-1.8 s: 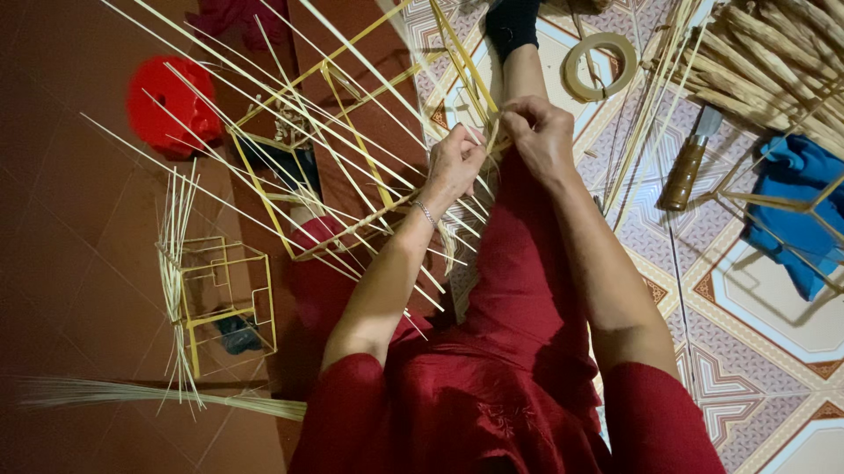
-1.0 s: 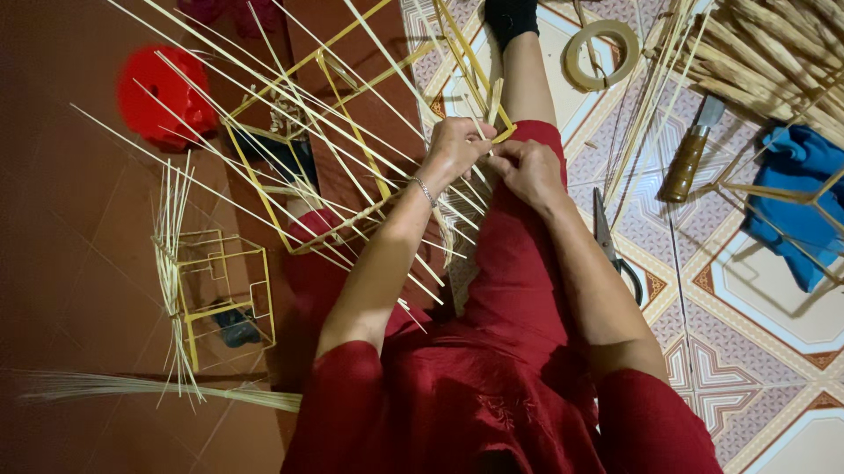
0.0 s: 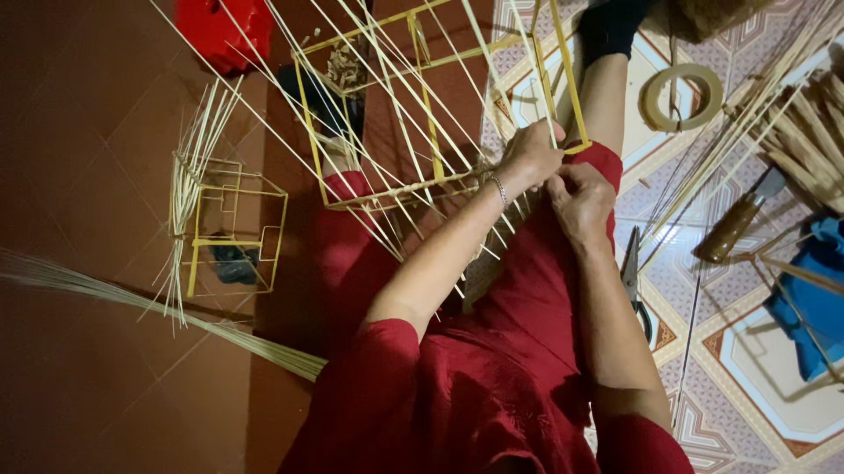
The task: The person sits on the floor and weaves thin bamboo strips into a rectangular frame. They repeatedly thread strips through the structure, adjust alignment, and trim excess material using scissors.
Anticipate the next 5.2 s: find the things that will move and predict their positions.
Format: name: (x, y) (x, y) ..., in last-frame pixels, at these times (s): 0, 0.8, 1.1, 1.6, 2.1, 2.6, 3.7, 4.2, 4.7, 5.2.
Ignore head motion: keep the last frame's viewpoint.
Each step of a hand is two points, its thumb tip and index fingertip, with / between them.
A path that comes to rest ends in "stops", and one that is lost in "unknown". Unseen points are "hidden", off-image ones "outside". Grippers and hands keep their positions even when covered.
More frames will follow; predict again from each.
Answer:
pale fibre binding strip: (559, 163) (557, 174) (558, 173) (558, 162) (562, 159) (557, 148) (564, 140) (574, 149) (573, 151) (554, 159)
left hand: (556, 154)/(557, 138) (486, 183)/(485, 148) (487, 180)/(482, 150) (538, 159)/(541, 136) (549, 154)/(552, 136) (553, 156)/(560, 142) (560, 146)/(569, 137) (572, 149)/(577, 149) (574, 145)/(569, 148) (496, 167)/(503, 152)
right hand: (554, 173)/(560, 171) (568, 171)/(564, 178) (570, 171)/(567, 176) (570, 173)/(573, 174) (581, 165)/(581, 153) (583, 124)/(589, 115) (585, 121)/(590, 110) (599, 152)/(600, 145) (589, 158)/(595, 159) (640, 193)/(642, 189)

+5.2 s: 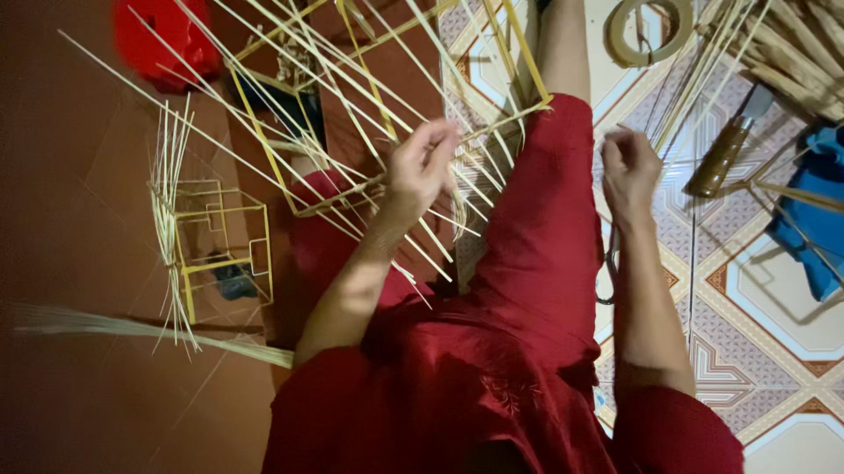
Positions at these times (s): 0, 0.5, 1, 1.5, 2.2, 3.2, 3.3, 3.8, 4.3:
black-handled scissors: (611, 261) (612, 238) (636, 247) (524, 232) (457, 205) (645, 264) (639, 263) (774, 224) (774, 224)
tan fibre binding strip: (458, 211) (455, 204) (447, 195) (435, 180) (435, 175) (511, 206) (521, 200) (561, 153) (554, 118)
left hand: (451, 142)/(455, 125) (450, 172)/(444, 176) (440, 174)/(436, 176) (433, 180)/(434, 179) (437, 184)/(433, 188) (498, 187)/(498, 183) (512, 183)/(510, 180) (551, 143)/(553, 126) (525, 106)/(535, 67)
right hand: (611, 139)/(612, 134) (603, 263)/(624, 255) (644, 258)/(648, 244) (561, 240)/(542, 222) (497, 203)/(507, 213) (627, 278)/(658, 261) (628, 275)/(652, 265) (572, 161)/(567, 166) (567, 121)/(562, 130)

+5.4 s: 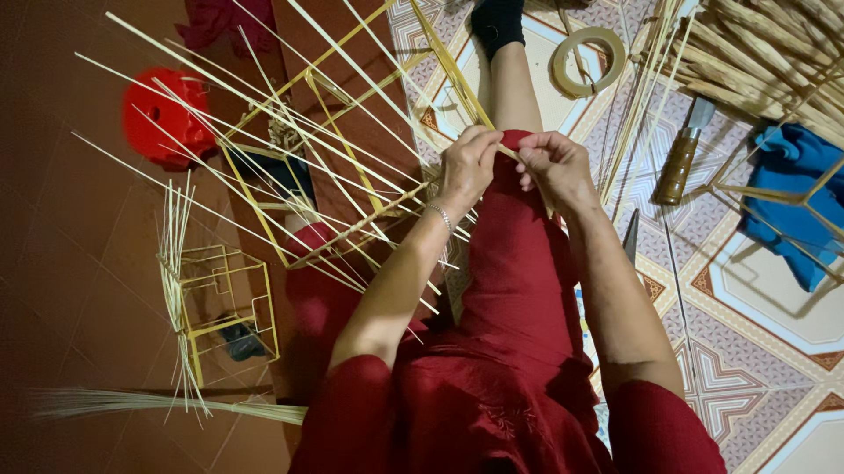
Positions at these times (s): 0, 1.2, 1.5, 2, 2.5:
tan fibre binding strip: (510, 154) (490, 137) (498, 139) (498, 152) (515, 168)
left hand: (493, 143)/(500, 134) (485, 134)/(454, 112) (492, 136)/(491, 138) (489, 138)/(490, 153) (489, 138)/(489, 138)
right hand: (524, 150)/(521, 148) (497, 141)/(499, 129) (502, 136)/(503, 128) (494, 167)/(501, 158) (516, 160)/(516, 174)

